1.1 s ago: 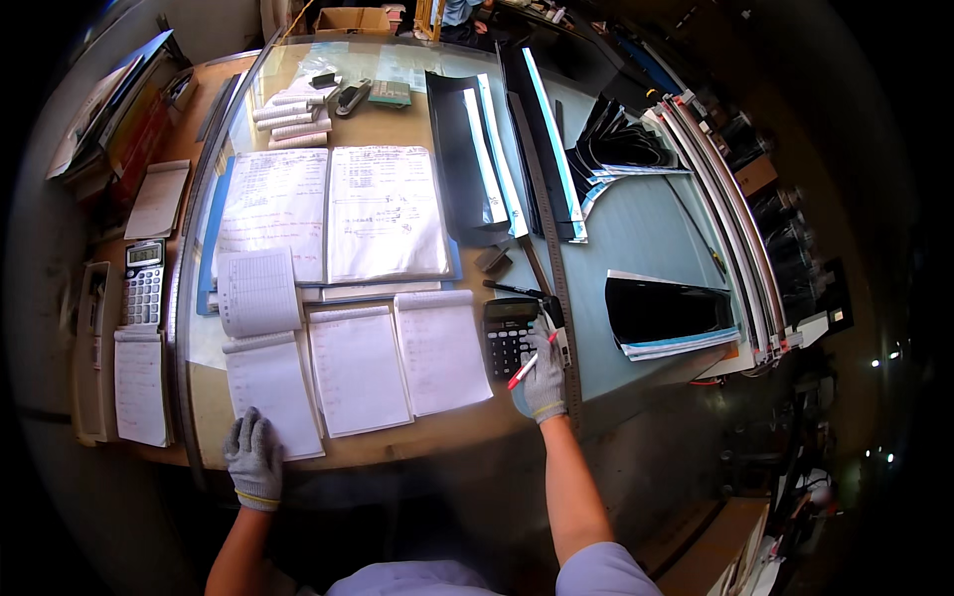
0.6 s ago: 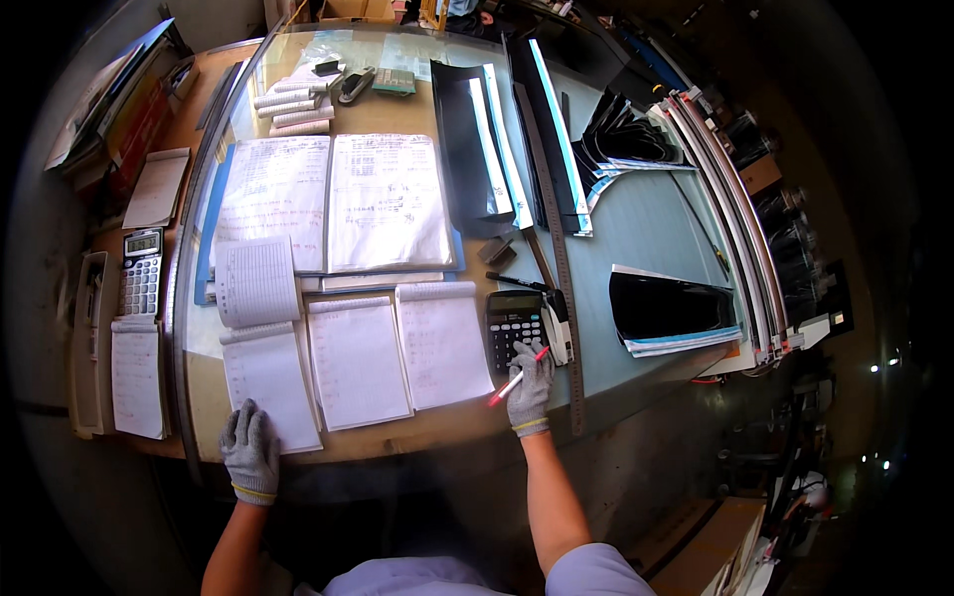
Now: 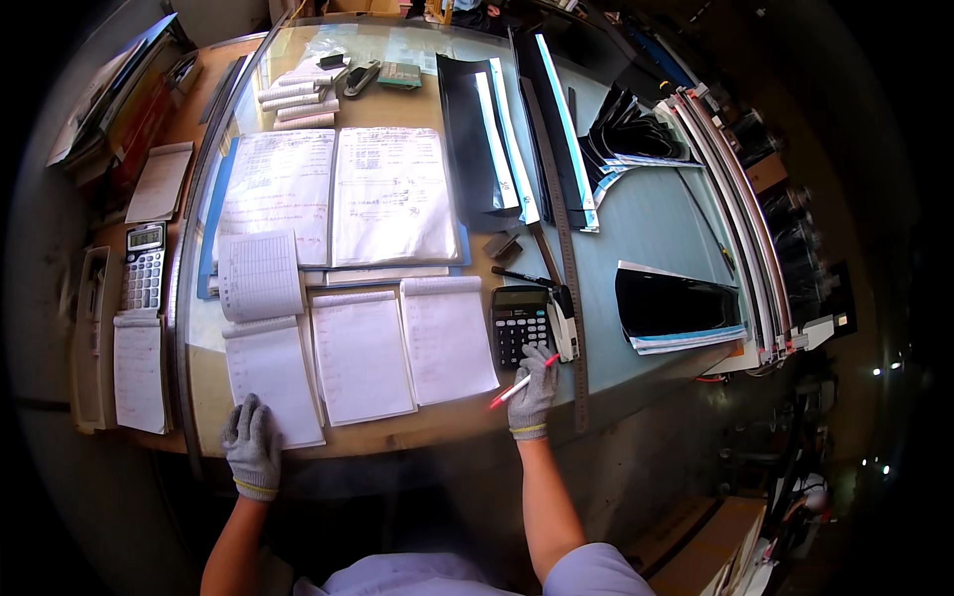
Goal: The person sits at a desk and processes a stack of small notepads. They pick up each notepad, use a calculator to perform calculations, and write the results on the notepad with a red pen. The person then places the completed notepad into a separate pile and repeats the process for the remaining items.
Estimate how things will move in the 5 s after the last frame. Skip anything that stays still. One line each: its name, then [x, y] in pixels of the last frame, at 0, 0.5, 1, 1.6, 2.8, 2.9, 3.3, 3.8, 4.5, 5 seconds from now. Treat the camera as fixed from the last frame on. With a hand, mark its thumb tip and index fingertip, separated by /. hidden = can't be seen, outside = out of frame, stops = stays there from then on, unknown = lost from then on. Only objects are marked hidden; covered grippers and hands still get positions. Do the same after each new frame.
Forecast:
red and white pen: [523, 383] [535, 386] [536, 370] [504, 377] [545, 381] [546, 380] [546, 379] [524, 390] [502, 389] [519, 386]
right hand: [517, 370]/[520, 365] [528, 376]/[533, 366] [535, 357]/[538, 346] [500, 367]/[502, 358] [543, 374]/[547, 368] [544, 373]/[547, 368] [545, 372]/[546, 367] [522, 379]/[529, 366] [501, 377]/[504, 363] [515, 374]/[521, 362]

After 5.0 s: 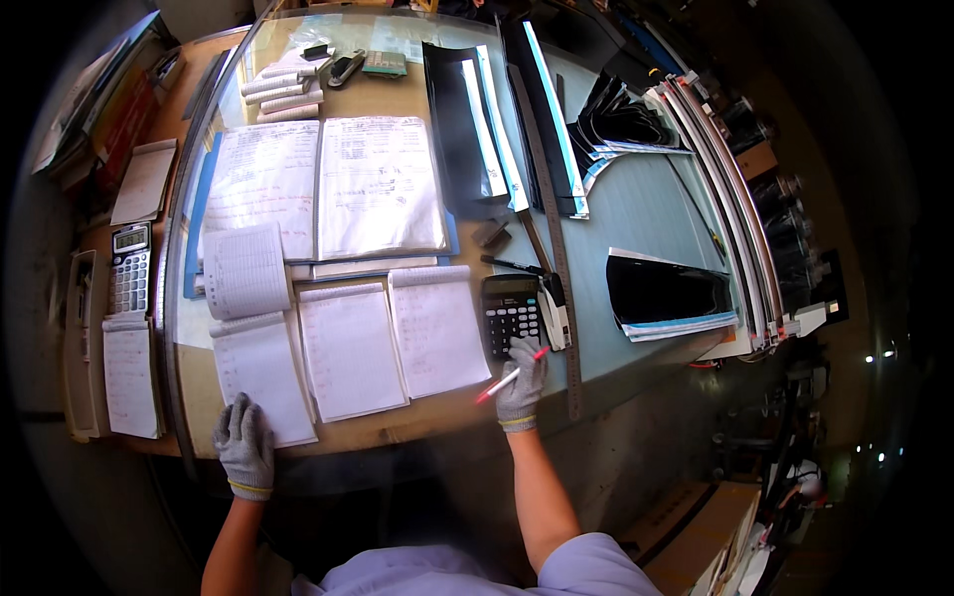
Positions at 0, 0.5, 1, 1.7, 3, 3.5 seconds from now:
red and white pen: [511, 375] [543, 376] stops
right hand: [507, 364]/[513, 351] [543, 365]/[545, 359] stops

